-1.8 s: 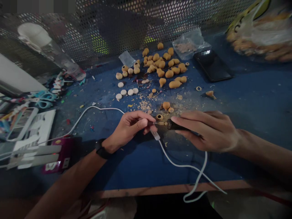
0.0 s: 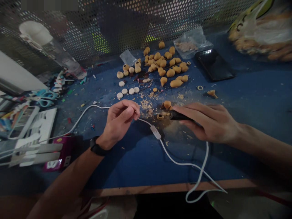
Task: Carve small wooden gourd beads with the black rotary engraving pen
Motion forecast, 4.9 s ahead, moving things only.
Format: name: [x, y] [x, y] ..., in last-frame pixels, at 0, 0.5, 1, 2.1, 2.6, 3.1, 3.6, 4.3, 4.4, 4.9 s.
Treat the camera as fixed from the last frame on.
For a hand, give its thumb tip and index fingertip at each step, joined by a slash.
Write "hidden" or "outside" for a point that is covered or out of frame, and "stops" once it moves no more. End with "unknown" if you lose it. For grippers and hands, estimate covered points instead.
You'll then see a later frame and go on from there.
black rotary engraving pen: [182, 116] [180, 119] [179, 121] [180, 125] [181, 126] [181, 125] [178, 123] [181, 112] stops
dark red sanding bit: [153, 118] [153, 117] [153, 119] [154, 124] [154, 125] [154, 125] [154, 121] [155, 104] stops
left hand: [141, 110]/[137, 115] [152, 119]/[150, 115] [154, 122]/[151, 118] [154, 122]/[152, 125] [155, 125]/[154, 128] [154, 123]/[154, 128] [160, 122]/[153, 123] [159, 130]/[159, 133] [159, 128]/[160, 131] [157, 128]/[159, 130]
right hand: [180, 121]/[170, 109] [179, 122]/[168, 112] [178, 125]/[168, 115] [180, 126]/[171, 121] [180, 128]/[170, 122] [180, 128]/[168, 120] [177, 124]/[168, 118] [180, 114]/[167, 105] stops

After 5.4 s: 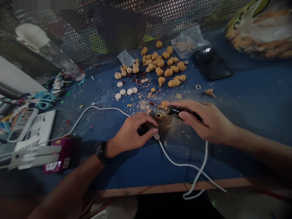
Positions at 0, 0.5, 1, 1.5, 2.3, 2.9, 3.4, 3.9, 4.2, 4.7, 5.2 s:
black rotary engraving pen: [179, 111] [180, 112] [181, 111] [178, 113] [178, 118] stops
dark red sanding bit: [153, 103] [154, 99] [158, 94] [158, 100] [155, 108] stops
small hollow gourd bead: [159, 116] [156, 112] [153, 109] [148, 110] [150, 112] stops
left hand: [158, 128]/[156, 128] [160, 121]/[164, 116] [156, 111]/[156, 105] [153, 113]/[149, 104] [155, 117]/[145, 101] [157, 118]/[144, 100] stops
right hand: [177, 114]/[164, 105] [179, 109]/[164, 106] [178, 103]/[163, 100] [170, 116]/[163, 107] [167, 121]/[164, 119] stops

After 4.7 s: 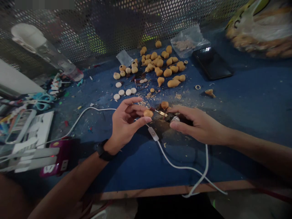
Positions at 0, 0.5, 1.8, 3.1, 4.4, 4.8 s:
left hand: [154, 118]/[141, 101] [155, 119]/[141, 101] [156, 119]/[141, 101] [156, 119]/[143, 103] [155, 121]/[143, 103] [156, 119]/[145, 109]

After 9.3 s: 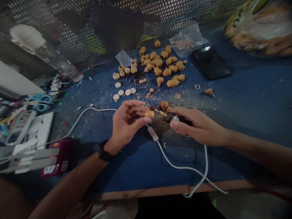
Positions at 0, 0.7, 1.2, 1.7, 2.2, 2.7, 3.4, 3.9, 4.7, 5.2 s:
dark red sanding bit: [152, 109] [153, 111] [152, 110] [151, 115] [153, 109] [154, 108] [152, 110] stops
small hollow gourd bead: [150, 114] [149, 113] [148, 114] [147, 112] [147, 113] [145, 110] [149, 113] stops
left hand: [155, 119]/[142, 105] [156, 120]/[142, 104] [156, 119]/[141, 104] [155, 119]/[142, 105] [152, 115]/[148, 110] [152, 115]/[146, 105] [152, 114]/[149, 107] stops

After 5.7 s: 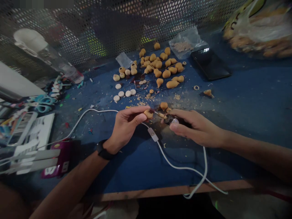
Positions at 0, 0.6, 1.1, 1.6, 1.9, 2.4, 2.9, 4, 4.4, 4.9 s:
dark red sanding bit: [152, 111] [152, 113] [152, 113] [152, 111] [152, 111] [152, 114] [151, 117] [152, 113] stops

